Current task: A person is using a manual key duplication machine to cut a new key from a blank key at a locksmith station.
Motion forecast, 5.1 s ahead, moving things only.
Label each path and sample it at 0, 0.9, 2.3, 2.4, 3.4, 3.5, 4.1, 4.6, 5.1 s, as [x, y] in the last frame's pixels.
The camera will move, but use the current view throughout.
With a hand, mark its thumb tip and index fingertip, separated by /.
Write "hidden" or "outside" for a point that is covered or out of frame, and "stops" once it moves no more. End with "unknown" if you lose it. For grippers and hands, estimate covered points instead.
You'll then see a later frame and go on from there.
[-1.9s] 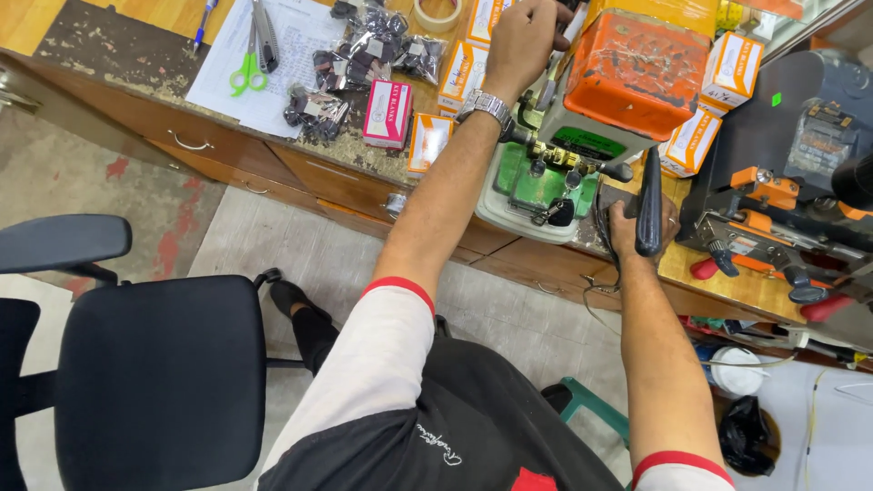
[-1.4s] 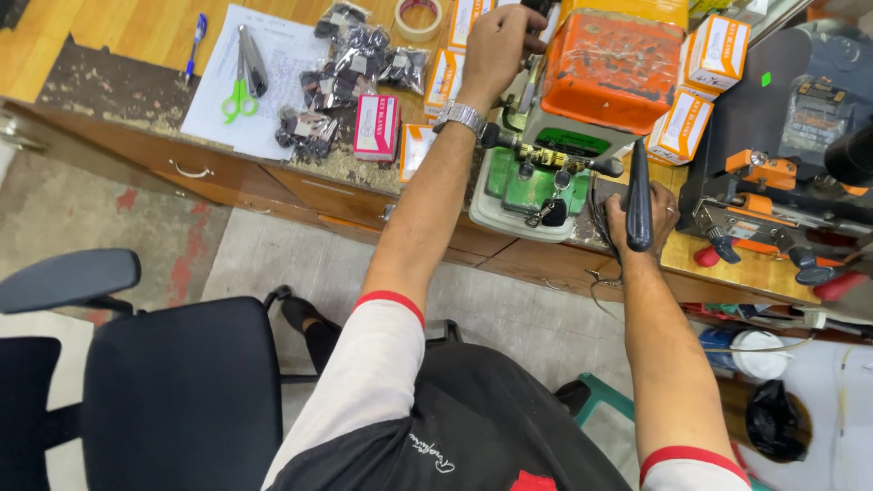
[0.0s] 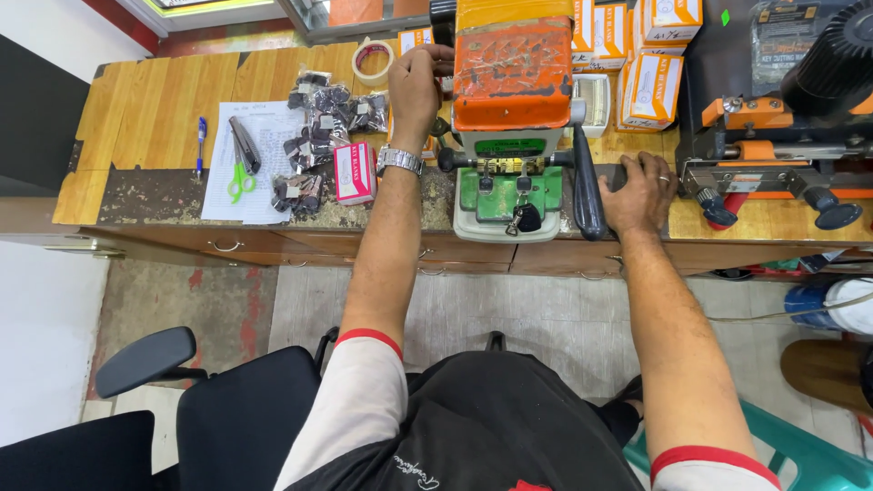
black side lever of key cutting machine: [439, 61] [440, 60] [438, 39] [437, 39] [440, 40] [442, 43] [439, 52] [438, 47] [442, 58]
left hand: [429, 61]/[457, 59] [429, 60]/[458, 57] [428, 46]/[457, 42] [425, 45]/[457, 43] [429, 45]/[458, 39] [430, 45]/[459, 41] [429, 51]/[457, 49] [428, 46]/[455, 47] [429, 59]/[457, 55]

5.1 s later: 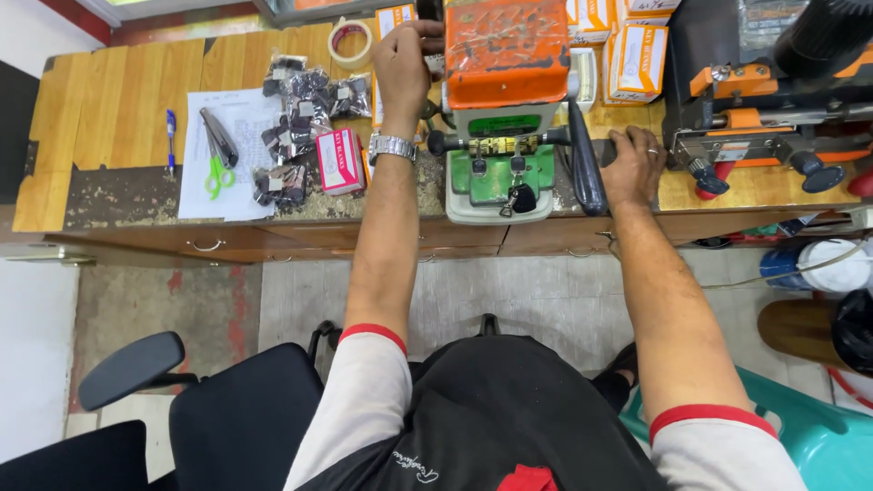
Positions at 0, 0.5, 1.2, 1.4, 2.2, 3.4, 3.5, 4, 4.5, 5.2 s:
left hand: [415, 38]/[444, 33] [416, 39]/[447, 37] [415, 41]/[448, 39] [418, 44]/[450, 45] [414, 38]/[443, 20] [413, 22]/[442, 12] [417, 25]/[438, 31] [417, 25]/[433, 43] [419, 26]/[434, 43] [421, 31]/[433, 50]

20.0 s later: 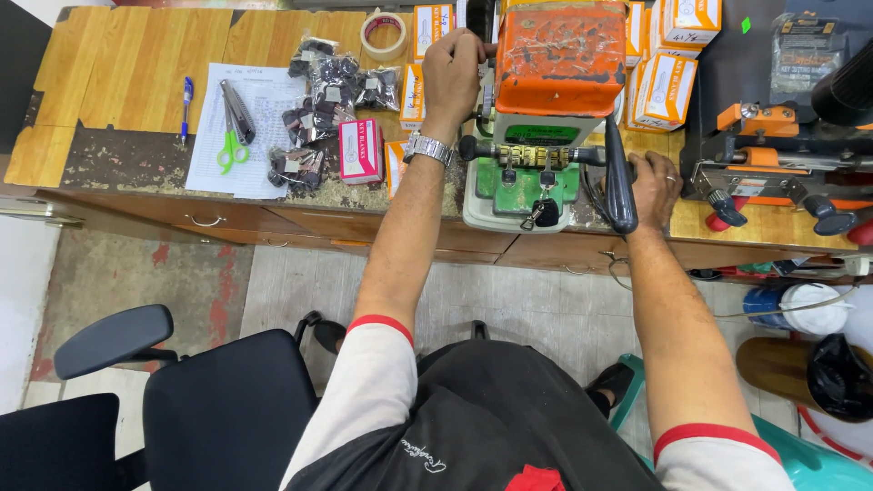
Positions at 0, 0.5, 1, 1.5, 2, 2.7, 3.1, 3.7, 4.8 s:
left hand: [475, 43]/[480, 72] [472, 43]/[475, 71] [469, 41]/[474, 67] [468, 40]/[473, 67] [466, 35]/[473, 62] [466, 29]/[476, 57] stops

